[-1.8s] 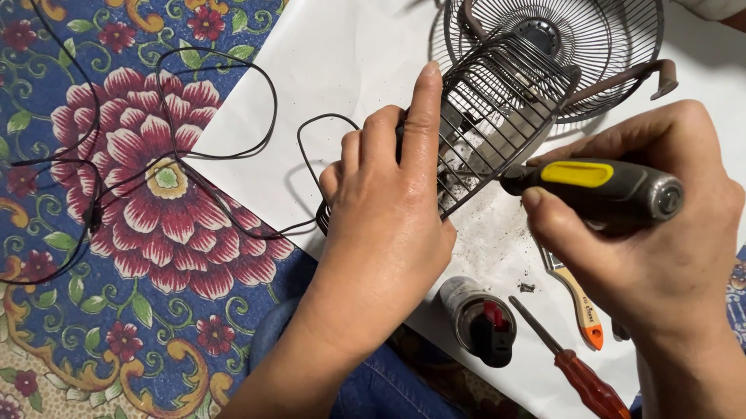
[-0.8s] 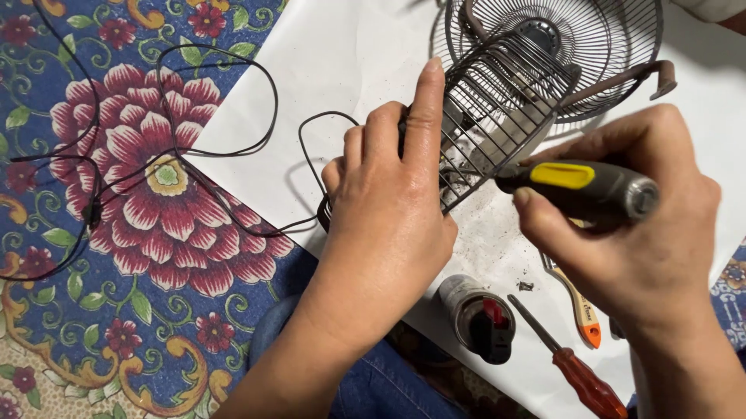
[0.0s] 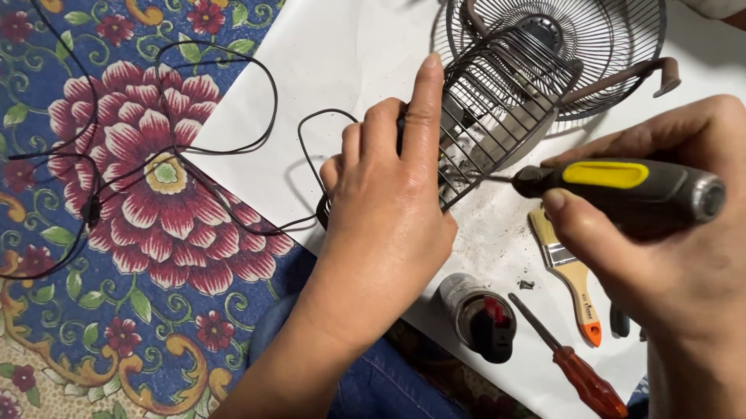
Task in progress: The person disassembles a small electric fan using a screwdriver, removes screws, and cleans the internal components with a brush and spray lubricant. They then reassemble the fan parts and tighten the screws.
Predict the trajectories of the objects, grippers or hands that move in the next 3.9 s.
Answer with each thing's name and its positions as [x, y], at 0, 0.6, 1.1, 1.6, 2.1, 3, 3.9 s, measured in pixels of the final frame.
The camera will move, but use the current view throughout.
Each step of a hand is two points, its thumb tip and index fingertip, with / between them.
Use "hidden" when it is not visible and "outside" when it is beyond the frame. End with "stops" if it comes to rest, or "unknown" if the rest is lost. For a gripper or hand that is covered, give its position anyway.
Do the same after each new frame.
fan body with wire cage, motor and blades: [472, 128] [474, 131] [477, 132] [472, 123] [459, 128] [415, 161] [453, 95]
gray and yellow screwdriver: [600, 189] [589, 188] [572, 185] [602, 203] [615, 215] [520, 324] [520, 324]
left hand: [424, 209]/[423, 63] [426, 208]/[426, 64] [423, 208]/[429, 65] [422, 202]/[425, 60] [487, 197]/[411, 54] [481, 92]/outside [507, 105]/outside
right hand: [556, 194]/[629, 149] [540, 188]/[617, 157] [533, 184]/[605, 147] [577, 199]/[655, 165] [667, 225]/[652, 221] [481, 211]/[482, 188] [410, 153]/[426, 151]

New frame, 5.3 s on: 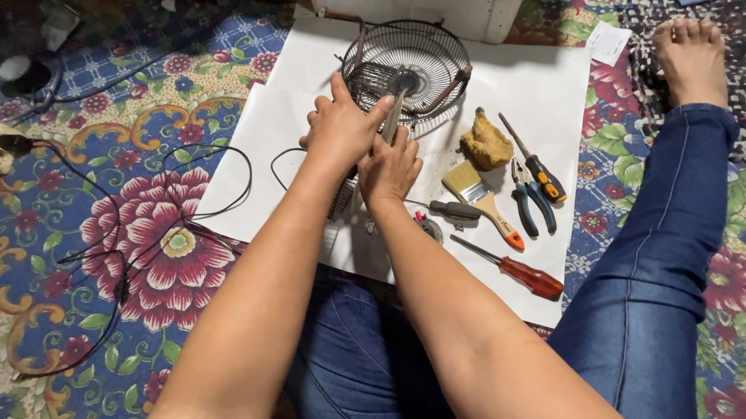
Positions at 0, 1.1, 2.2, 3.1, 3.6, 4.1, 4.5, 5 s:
fan body with wire cage, motor and blades: [371, 116] [352, 126] [356, 90] [361, 102] [347, 114] [337, 135] [339, 134] [345, 111]
left hand: [393, 103]/[331, 73] [379, 94]/[320, 67] [381, 94]/[317, 63] [387, 110]/[327, 63] [377, 101]/[314, 63] [365, 95]/[304, 65] [371, 95]/[308, 63] [375, 100]/[312, 67]
right hand: [362, 149]/[370, 139] [441, 137]/[436, 141] [366, 155]/[375, 156] [367, 148]/[367, 153] [361, 146]/[363, 150] [396, 145]/[401, 146] [393, 151]/[398, 156] [357, 157]/[360, 151]

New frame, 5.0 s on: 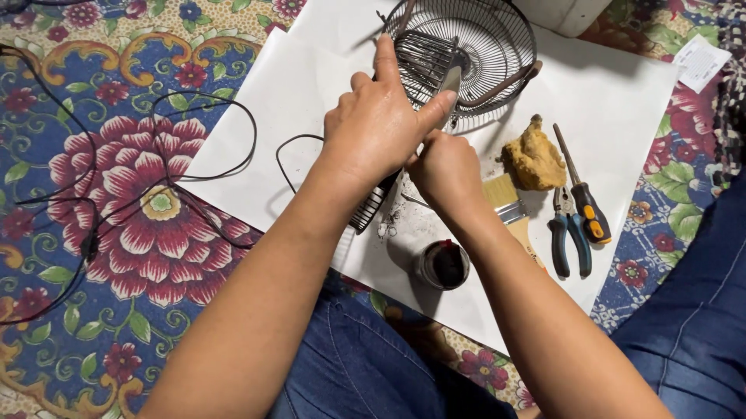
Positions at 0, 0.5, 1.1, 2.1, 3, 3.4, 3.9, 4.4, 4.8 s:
fan body with wire cage, motor and blades: [408, 105] [409, 113] [407, 122] [398, 130] [390, 128] [395, 113] [397, 102] [388, 96] [392, 103]
gray and yellow screwdriver: [420, 204] [420, 204] [420, 204] [420, 204] [420, 204] [420, 204] [420, 204] [498, 174] [540, 130]
left hand: [453, 100]/[375, 33] [460, 108]/[380, 40] [456, 100]/[378, 35] [452, 96]/[373, 34] [437, 91]/[364, 32] [435, 88]/[367, 30] [442, 110]/[387, 6] [436, 97]/[377, 7] [440, 107]/[378, 5]
right hand: [407, 157]/[412, 149] [406, 135]/[411, 145] [416, 143]/[413, 141] [405, 149]/[408, 136] [457, 166]/[460, 165] [482, 181]/[473, 171] [475, 206]/[481, 190] [503, 195]/[507, 174] [542, 145]/[552, 123]

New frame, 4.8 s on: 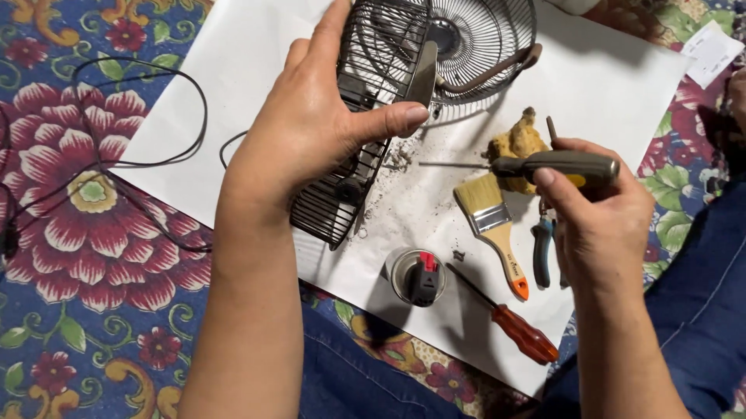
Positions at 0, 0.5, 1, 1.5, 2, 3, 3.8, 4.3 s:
gray and yellow screwdriver: [542, 168] [548, 182] [474, 209] [428, 205] [415, 212] [440, 199] [461, 204] [456, 208]
left hand: [422, 126]/outside [407, 106]/[341, 0] [412, 101]/[330, 7] [411, 95]/[332, 1] [412, 98]/[336, 7] [413, 96]/[335, 8] [421, 100]/[333, 14] [405, 87]/[319, 13]
right hand: [544, 174]/[558, 146] [551, 180]/[570, 166] [451, 222]/[482, 184] [399, 210]/[441, 183] [379, 212]/[432, 192] [410, 195]/[458, 184] [455, 200]/[477, 194] [435, 208]/[474, 196]

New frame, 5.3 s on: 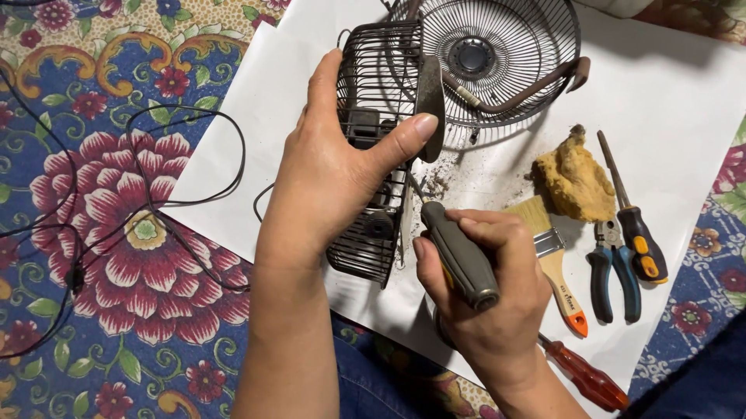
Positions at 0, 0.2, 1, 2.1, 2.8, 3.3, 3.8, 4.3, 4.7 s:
gray and yellow screwdriver: [451, 247] [458, 252] [435, 258] [458, 254] [457, 245] [471, 244] [460, 244] [454, 246] [485, 228]
left hand: [432, 130]/[335, 52] [431, 130]/[337, 53] [436, 127]/[338, 50] [433, 125]/[339, 55] [433, 123]/[338, 53] [434, 122]/[335, 51] [430, 125]/[339, 54] [432, 123]/[335, 52] [419, 117]/[329, 53]
right hand: [420, 240]/[470, 223] [426, 244]/[478, 231] [404, 254]/[449, 237] [422, 252]/[474, 233] [425, 237]/[472, 223] [435, 236]/[486, 225] [426, 236]/[477, 224] [421, 237]/[472, 228] [473, 228]/[499, 218]

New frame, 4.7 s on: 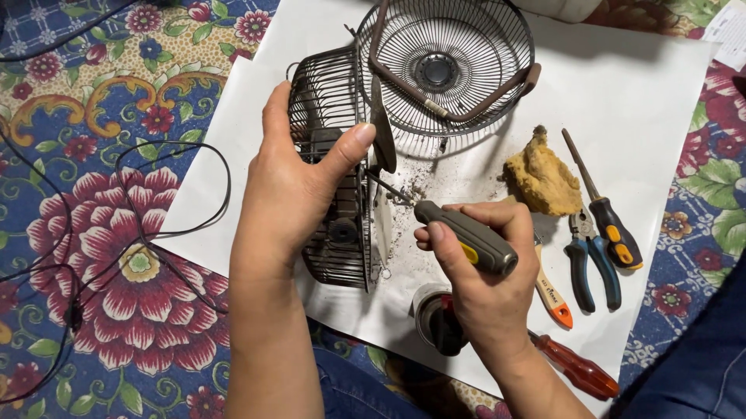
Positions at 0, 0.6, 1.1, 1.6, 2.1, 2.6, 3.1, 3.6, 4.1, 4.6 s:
fan body with wire cage, motor and blades: [336, 169] [339, 170] [347, 174] [356, 180] [349, 182] [339, 185] [343, 195] [327, 210] [327, 212] [337, 215]
gray and yellow screwdriver: [451, 229] [473, 233] [434, 234] [454, 214] [524, 221] [539, 212] stops
lubricant spray can: [437, 317] [437, 317] [437, 317] [437, 317] [437, 317] [437, 317] [435, 314] [450, 280] [444, 277] [446, 273]
left hand: [372, 132]/[291, 84] [355, 117]/[288, 81] [375, 111]/[287, 76] [381, 113]/[304, 72] [378, 114]/[290, 71] [371, 122]/[290, 73] [384, 140]/[293, 80] [360, 178]/[283, 101] [364, 255]/[283, 136] [374, 261]/[294, 143]
right hand: [440, 230]/[464, 219] [475, 234]/[495, 218] [419, 247]/[434, 220] [462, 222]/[464, 199] [549, 225]/[543, 220] [525, 242]/[511, 235] [405, 328]/[429, 273] [421, 268]/[418, 216] [406, 258]/[393, 226] [402, 253]/[391, 230]

